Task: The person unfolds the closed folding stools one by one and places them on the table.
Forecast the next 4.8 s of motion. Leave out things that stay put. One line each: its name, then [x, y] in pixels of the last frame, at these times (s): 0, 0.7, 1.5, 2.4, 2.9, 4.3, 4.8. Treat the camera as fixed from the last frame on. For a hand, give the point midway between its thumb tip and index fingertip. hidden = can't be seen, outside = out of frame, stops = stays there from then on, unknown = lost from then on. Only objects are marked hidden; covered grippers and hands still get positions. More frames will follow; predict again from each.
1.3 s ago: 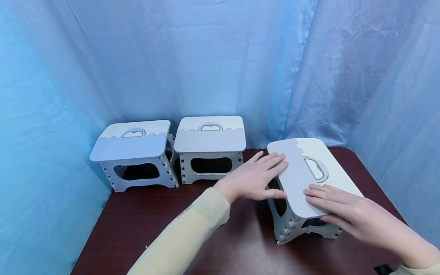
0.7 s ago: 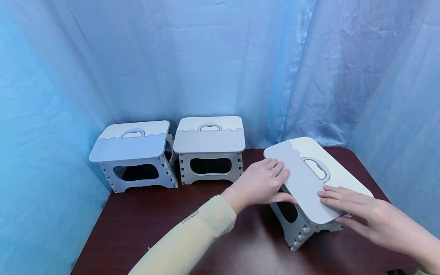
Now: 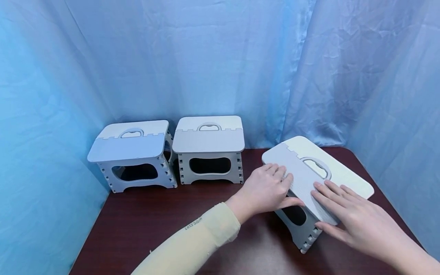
white and lavender folding stool: [313, 189] [312, 189] [308, 181] [302, 171] [298, 167] [289, 157] [286, 153]
left hand: [296, 189] [287, 176] [287, 175] [284, 176] [282, 178] [276, 169] [272, 164]
right hand: [316, 207] [317, 208] [325, 195] [328, 181] [328, 175] [317, 160] [312, 156]

